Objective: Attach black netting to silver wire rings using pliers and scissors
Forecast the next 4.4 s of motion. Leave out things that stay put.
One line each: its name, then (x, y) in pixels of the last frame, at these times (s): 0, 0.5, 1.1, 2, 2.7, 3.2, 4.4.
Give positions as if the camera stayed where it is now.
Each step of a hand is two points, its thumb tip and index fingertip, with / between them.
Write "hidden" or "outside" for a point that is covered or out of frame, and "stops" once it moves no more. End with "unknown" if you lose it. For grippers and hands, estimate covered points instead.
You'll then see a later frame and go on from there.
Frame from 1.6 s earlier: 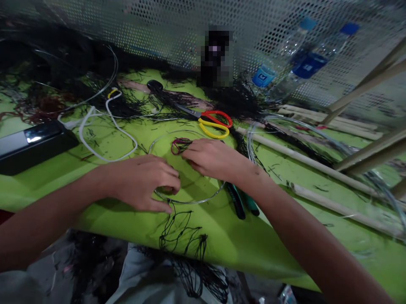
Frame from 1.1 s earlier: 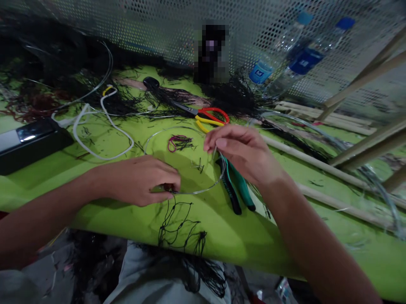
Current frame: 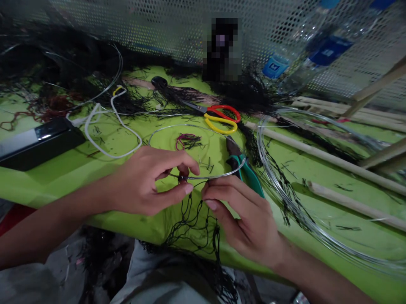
silver wire ring: (197, 152) (193, 154) (205, 146) (218, 133) (217, 142) (212, 144) (200, 143)
black netting: (193, 235) (194, 234) (198, 244) (209, 243) (213, 244) (208, 251) (214, 238)
short wire piece: hidden hidden hidden hidden (235, 151) (234, 151) (259, 168)
left hand: (190, 181)/(196, 174) (190, 180)/(205, 173) (214, 146)/(211, 151) (221, 128)/(217, 129) (223, 140)/(227, 138) (226, 143)/(219, 139) (223, 151)/(222, 146)
right hand: (209, 199)/(201, 203) (201, 199)/(195, 203) (207, 159)/(207, 160) (216, 157)/(211, 150) (235, 153)/(237, 150) (242, 154)/(244, 147) (249, 162)/(261, 162)

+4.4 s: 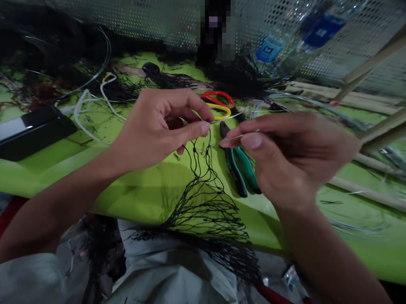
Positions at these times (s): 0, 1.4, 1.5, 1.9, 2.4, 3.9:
silver wire ring: (190, 120) (184, 130) (180, 146) stops
black netting: (206, 211) (190, 217) (182, 224) stops
green-handled pliers: (237, 160) (237, 160) (237, 160) (237, 160) (243, 151) (234, 160)
short wire piece: (243, 134) (219, 119) (217, 121) (194, 119) (202, 138) hidden
left hand: (213, 127)/(211, 122) (202, 147)/(208, 146) (211, 135)/(222, 133) (203, 119)/(207, 128) (203, 132)/(209, 139) (212, 149)/(206, 163)
right hand: (235, 133)/(243, 124) (223, 126)/(228, 123) (224, 126)/(229, 124) (207, 134)/(209, 130) (236, 161)/(250, 167) (238, 176)/(238, 143)

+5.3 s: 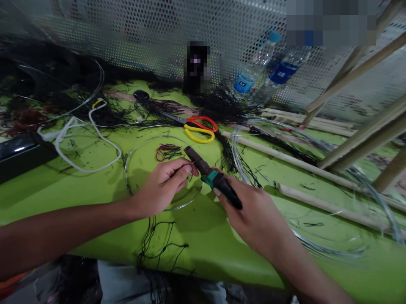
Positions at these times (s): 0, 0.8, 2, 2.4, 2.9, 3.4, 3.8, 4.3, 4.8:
green-handled pliers: (213, 178) (226, 173) stops
short wire piece: (193, 167) (206, 193) (212, 203) (210, 203) (211, 199) (210, 194) (210, 196) (210, 198) hidden
left hand: (194, 165)/(194, 178) (202, 194)/(206, 201) (197, 203)/(194, 215) (197, 203)/(192, 214) (201, 202)/(201, 211) (205, 198)/(203, 208) (203, 193)/(207, 199) (204, 202)/(204, 209) (180, 155)/(196, 159)
right hand: (222, 190)/(212, 179) (216, 196)/(216, 196) (213, 199)/(210, 202) (215, 200)/(211, 206) (215, 197)/(209, 204) (215, 191)/(210, 197) (219, 180)/(215, 177) (214, 197)/(210, 201) (201, 211)/(196, 220)

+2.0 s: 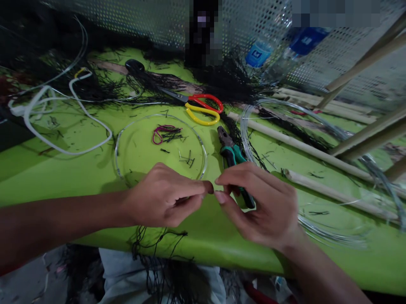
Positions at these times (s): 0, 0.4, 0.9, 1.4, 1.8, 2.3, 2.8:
short wire piece: (216, 191) (213, 191) (215, 186) (214, 181) (214, 183) (214, 185) hidden
left hand: (199, 191)/(195, 203) (198, 190)/(192, 203) (203, 189)/(202, 199) (208, 185)/(205, 196) (206, 180)/(209, 187) (207, 189)/(206, 197) (180, 133)/(198, 141)
right hand: (217, 187)/(214, 190) (219, 188)/(215, 195) (220, 184)/(212, 192) (220, 178)/(214, 185) (224, 166)/(220, 162) (219, 184)/(215, 189) (202, 199)/(197, 209)

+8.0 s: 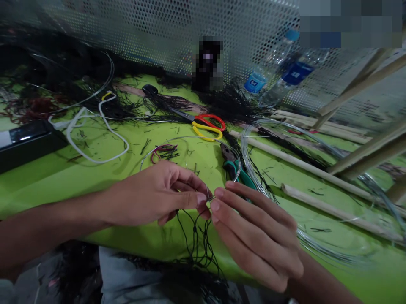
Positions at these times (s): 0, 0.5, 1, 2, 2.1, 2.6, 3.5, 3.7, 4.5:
left hand: (219, 208)/(209, 201) (216, 202)/(208, 202) (219, 205)/(204, 196) (203, 193)/(200, 199) (200, 194)/(199, 204) (208, 197)/(202, 204) (200, 213)/(198, 206) (189, 203)/(194, 200) (198, 191)/(194, 195)

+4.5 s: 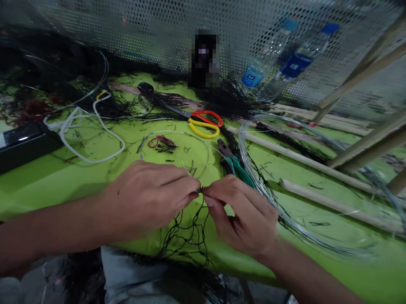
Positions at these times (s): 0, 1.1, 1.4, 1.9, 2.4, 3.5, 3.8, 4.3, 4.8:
black netting: (187, 240) (192, 242) (194, 242) (194, 242) stops
left hand: (192, 188)/(190, 192) (199, 185)/(197, 191) (199, 189)/(195, 192) (196, 185)/(193, 190) (191, 185)/(193, 188) (184, 189)/(198, 191) (191, 183)/(196, 181) (183, 184)/(187, 184) (195, 181)/(191, 186)
right hand: (209, 194)/(201, 198) (212, 187)/(203, 187) (214, 194)/(203, 188) (205, 186)/(199, 195) (204, 187)/(195, 186) (197, 181)/(200, 191) (201, 181)/(199, 189) (200, 185)/(201, 194) (204, 183)/(197, 188)

